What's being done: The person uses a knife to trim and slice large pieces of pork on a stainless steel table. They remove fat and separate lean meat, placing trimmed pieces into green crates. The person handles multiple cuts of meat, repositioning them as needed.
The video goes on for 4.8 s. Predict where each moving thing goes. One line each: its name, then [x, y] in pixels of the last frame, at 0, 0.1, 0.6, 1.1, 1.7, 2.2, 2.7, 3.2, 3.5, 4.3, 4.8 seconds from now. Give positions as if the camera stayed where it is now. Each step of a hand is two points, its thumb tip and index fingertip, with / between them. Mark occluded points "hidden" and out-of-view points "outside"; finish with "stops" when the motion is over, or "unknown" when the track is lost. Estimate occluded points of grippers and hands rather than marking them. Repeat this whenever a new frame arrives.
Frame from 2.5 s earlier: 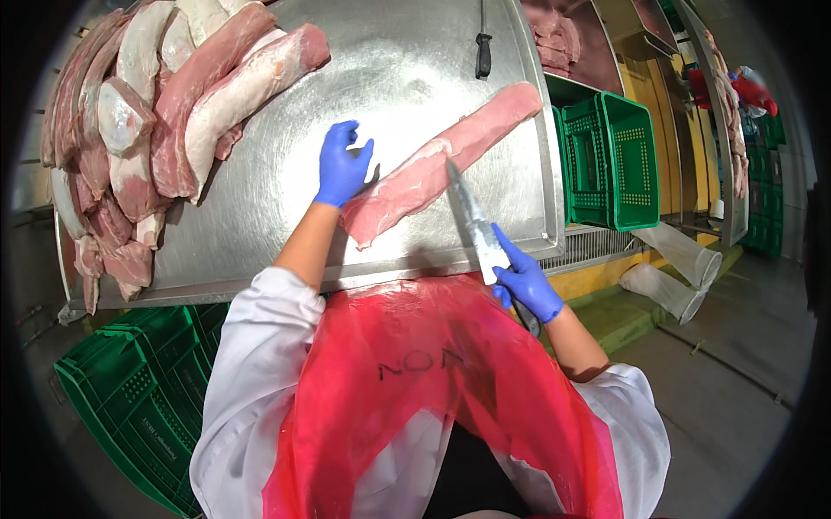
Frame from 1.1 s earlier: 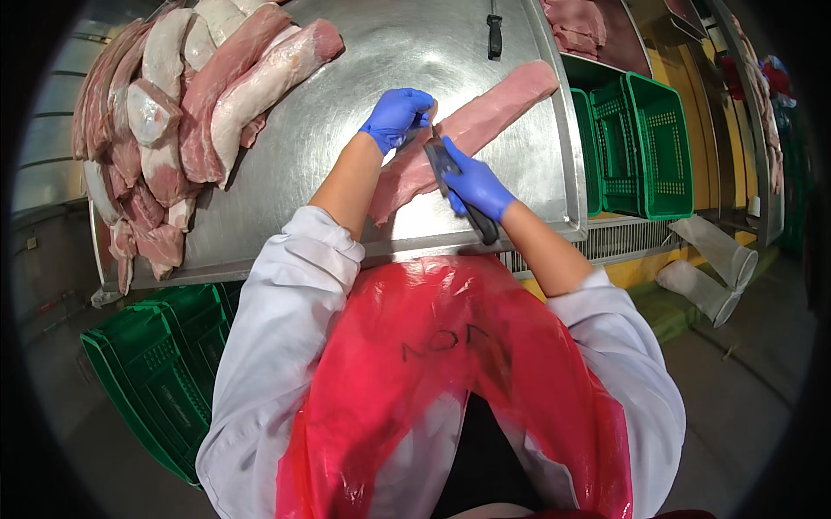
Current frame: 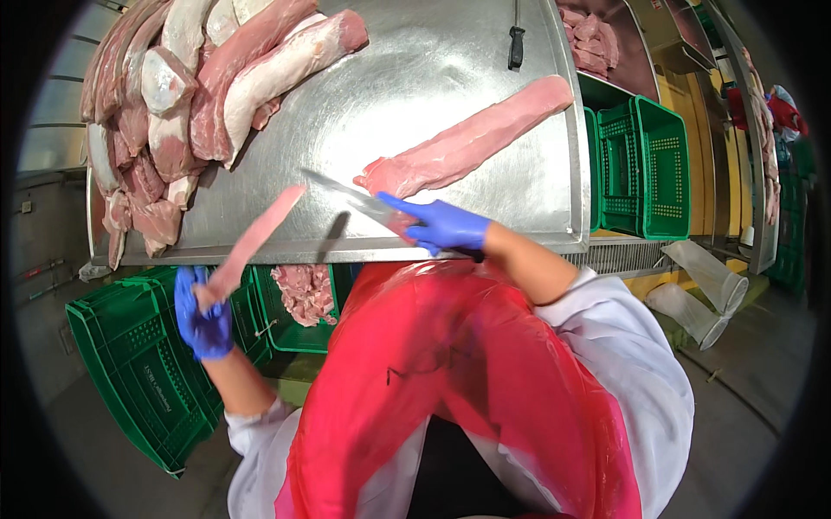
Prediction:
large black-handled knife: [383, 213] [438, 197] [483, 133] [547, 231] [592, 230] [602, 194] [590, 207] [543, 174] [497, 201] [564, 212] [603, 195]
lean trimmed pork loin: [465, 145] [465, 145] [470, 142] [510, 119] [496, 120] outside hidden hidden hidden hidden hidden
lean pork loin half: hidden hidden hidden [386, 143] [636, 19] hidden hidden hidden hidden hidden hidden
thin pink pork trimming: [253, 243] [254, 284] hidden hidden hidden hidden hidden hidden hidden hidden hidden
pork loin with white fat cap: [283, 71] [283, 71] [283, 71] [283, 71] [283, 71] [283, 71] [296, 84] [429, 176] [423, 153] [376, 115] [451, 119]
left hand: [188, 297]/[187, 267] [220, 322]/[220, 313] [449, 180]/[455, 148] [390, 114]/[396, 106] [501, 138]/[489, 110] [529, 17]/outside [371, 93]/[369, 69] [429, 177]/[395, 154] [421, 95]/[372, 72] [402, 77]/[392, 60] [468, 156]/[500, 138]
right hand: [414, 231]/[388, 193] [460, 219]/[443, 176] [499, 169]/[496, 131] [547, 264]/[562, 226] [583, 267]/[603, 239] [594, 228]/[613, 197] [583, 241]/[601, 209] [544, 204]/[553, 166] [495, 200]/[503, 171] [556, 238]/[568, 213] [593, 216]/[607, 193]

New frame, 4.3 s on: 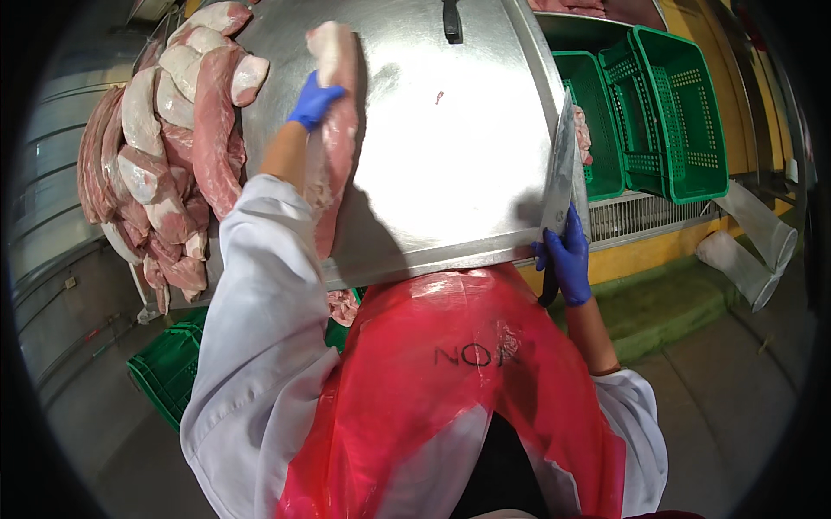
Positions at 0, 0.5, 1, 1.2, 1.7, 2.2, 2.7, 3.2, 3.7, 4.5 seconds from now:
large black-handled knife: [557, 201] [600, 176] [559, 174] [554, 182] [486, 156] [385, 71] [395, 121] [381, 109] [433, 234] [562, 247]
pork loin with white fat cap: [334, 136] [390, 131] [365, 158] [338, 158] [349, 153] [362, 142] [363, 140] [360, 143] [351, 147] [349, 152]
left hand: [349, 88]/[340, 70] [432, 157]/[462, 130] [357, 90]/[316, 69] [309, 95]/[296, 82] [346, 91]/[315, 63] [355, 66]/[335, 44] [352, 64]/[332, 43] [361, 117]/[342, 82] [349, 108]/[329, 73] [314, 135]/[321, 127]
right hand: [548, 234]/[564, 200] [588, 205]/[606, 172] [550, 207]/[565, 171] [545, 213]/[555, 186] [486, 180]/[491, 149] [383, 69]/[380, 38] [394, 123]/[392, 85] [384, 117]/[377, 77] [447, 250]/[435, 207] [560, 281]/[578, 230]

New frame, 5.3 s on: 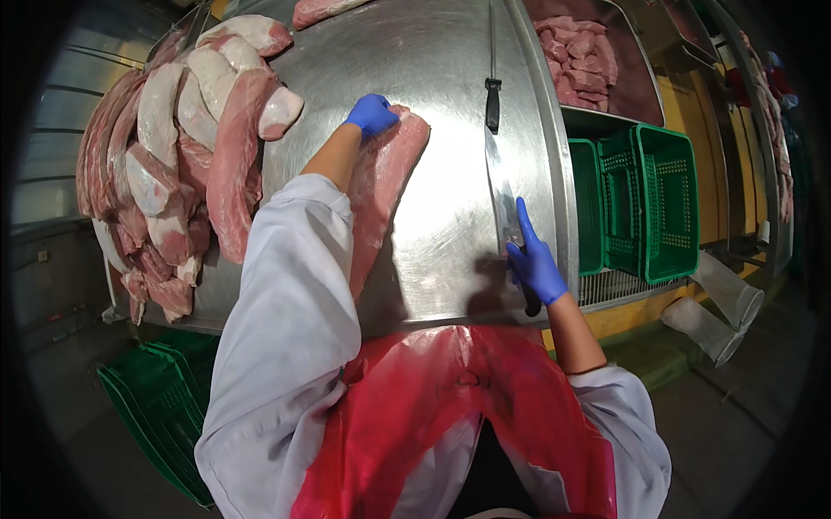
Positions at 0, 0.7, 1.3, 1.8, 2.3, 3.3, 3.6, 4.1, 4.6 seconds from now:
large black-handled knife: [509, 223] [429, 182] [404, 149] [407, 171] [403, 207] [353, 226] [361, 252] [345, 258] [373, 294]
pork loin with white fat cap: [382, 188] [369, 210] [355, 218] [363, 224] [366, 220] [354, 215] stops
long pink pork strip: hidden hidden hidden [373, 109] [365, 113] [308, 147] [268, 214] [264, 237] [220, 297]
left hand: [397, 115]/[386, 109] [392, 120]/[380, 124] [390, 110]/[379, 112] [379, 100]/[373, 105] [374, 88]/[368, 95] [297, 80]/[292, 102] [231, 112]/[236, 127] [175, 140]/[179, 133] [81, 246]/[85, 236]
right hand: [510, 248]/[522, 200] [431, 192]/[427, 151] [406, 152]/[392, 116] [403, 173]/[396, 145] [410, 219]/[398, 180] [366, 239]/[350, 206] [376, 263]/[352, 229] [365, 270]/[337, 239] [391, 299]/[360, 272]

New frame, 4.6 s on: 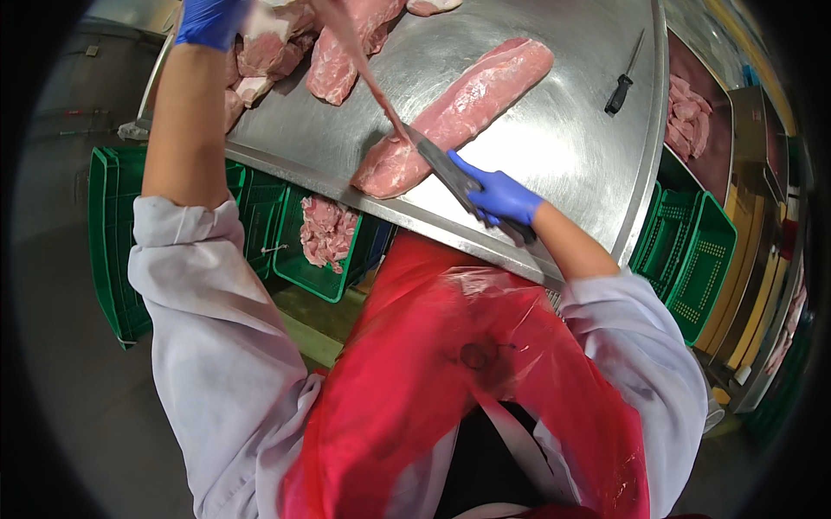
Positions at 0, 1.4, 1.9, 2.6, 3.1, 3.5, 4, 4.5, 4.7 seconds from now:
large black-handled knife: [454, 179] [355, 169] [392, 180] [572, 269] [554, 105] [542, 129] [559, 206] [533, 104] [530, 124]
pork loin with white fat cap: [454, 114] [454, 114] [454, 114] [453, 96] [470, 114] [464, 122] [479, 114] [473, 111] [471, 112]
right hand: [472, 191]/[453, 154] [368, 189]/[365, 152] [402, 201]/[400, 156] [558, 288]/[590, 257] [551, 118]/[566, 88] [540, 147]/[549, 115] [559, 210]/[576, 174] [532, 115]/[545, 87] [528, 142]/[535, 107]

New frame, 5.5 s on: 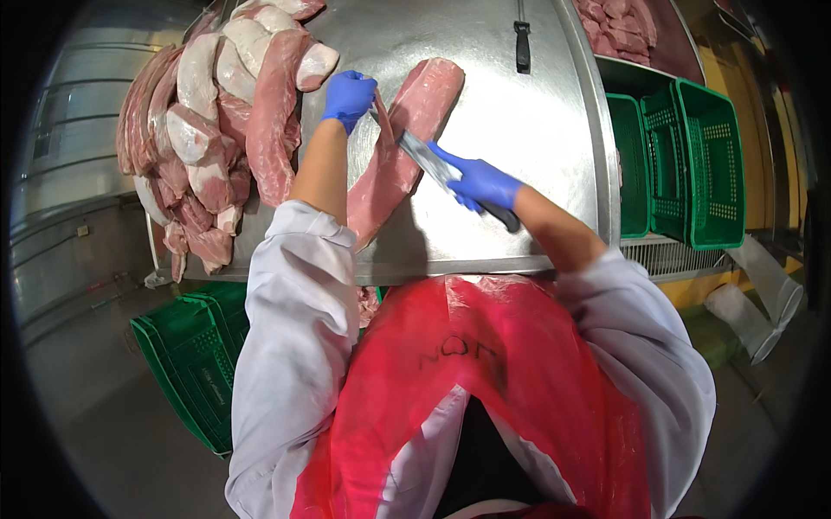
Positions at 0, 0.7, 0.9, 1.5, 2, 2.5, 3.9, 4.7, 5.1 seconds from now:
large black-handled knife: [439, 169] [501, 210] [519, 211] [572, 249] [586, 250] [598, 244] [504, 164] [487, 202] [468, 213]
pork loin with white fat cap: [403, 149] [403, 149] [403, 149] [416, 151] [430, 162] [405, 153] [381, 167] [405, 162] [403, 165]
short pink pork trimming: [383, 119] [282, 267] [309, 312] hidden hidden hidden hidden hidden hidden
left hand: [369, 80]/[369, 84] [256, 281]/[261, 286] [289, 302]/[283, 302] [392, 155]/[405, 137] [381, 204]/[375, 165] [486, 127]/[485, 108] [453, 116]/[438, 117] [419, 92]/[424, 98] [408, 84]/[416, 89]
right hand: [448, 177]/[431, 141] [513, 227]/[496, 184] [524, 223]/[516, 177] [568, 275]/[583, 231] [578, 278]/[599, 240] [594, 269]/[614, 230] [510, 174]/[509, 128] [487, 203]/[480, 156] [469, 208]/[463, 160]

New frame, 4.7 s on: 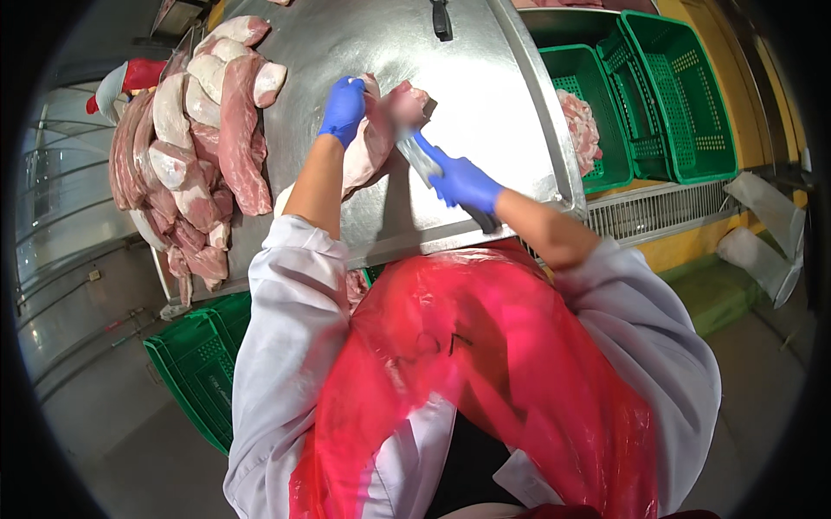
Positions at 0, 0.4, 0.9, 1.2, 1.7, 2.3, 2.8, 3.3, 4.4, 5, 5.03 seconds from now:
large black-handled knife: [428, 169] [411, 184] [397, 149] [397, 174] [338, 154] [336, 204] [309, 197] [301, 248] [311, 274] [582, 196] [584, 197]
pork loin with white fat cap: [361, 153] [355, 156] [343, 152] stops
long strip of pork fat: [371, 101] [350, 101] [366, 104] [346, 112] [309, 117] [261, 155] [234, 186] [220, 258] [156, 184] [384, 212] [389, 208]
left hand: [351, 85]/[358, 90] [334, 80]/[341, 82] [377, 92]/[372, 83] [356, 79]/[354, 73] [311, 68]/[308, 64] [230, 93]/[235, 93] [190, 159]/[196, 156] [154, 280]/[162, 267] [60, 208]/[59, 196] [456, 181]/[454, 165] [460, 172]/[458, 160]
right hand: [427, 169]/[413, 127] [411, 179]/[397, 135] [410, 182]/[408, 162] [386, 168]/[386, 130] [342, 172]/[336, 149] [342, 217]/[335, 183] [306, 209]/[307, 187] [296, 242]/[291, 234] [321, 295]/[297, 275] [583, 229]/[586, 184] [584, 229]/[588, 186]

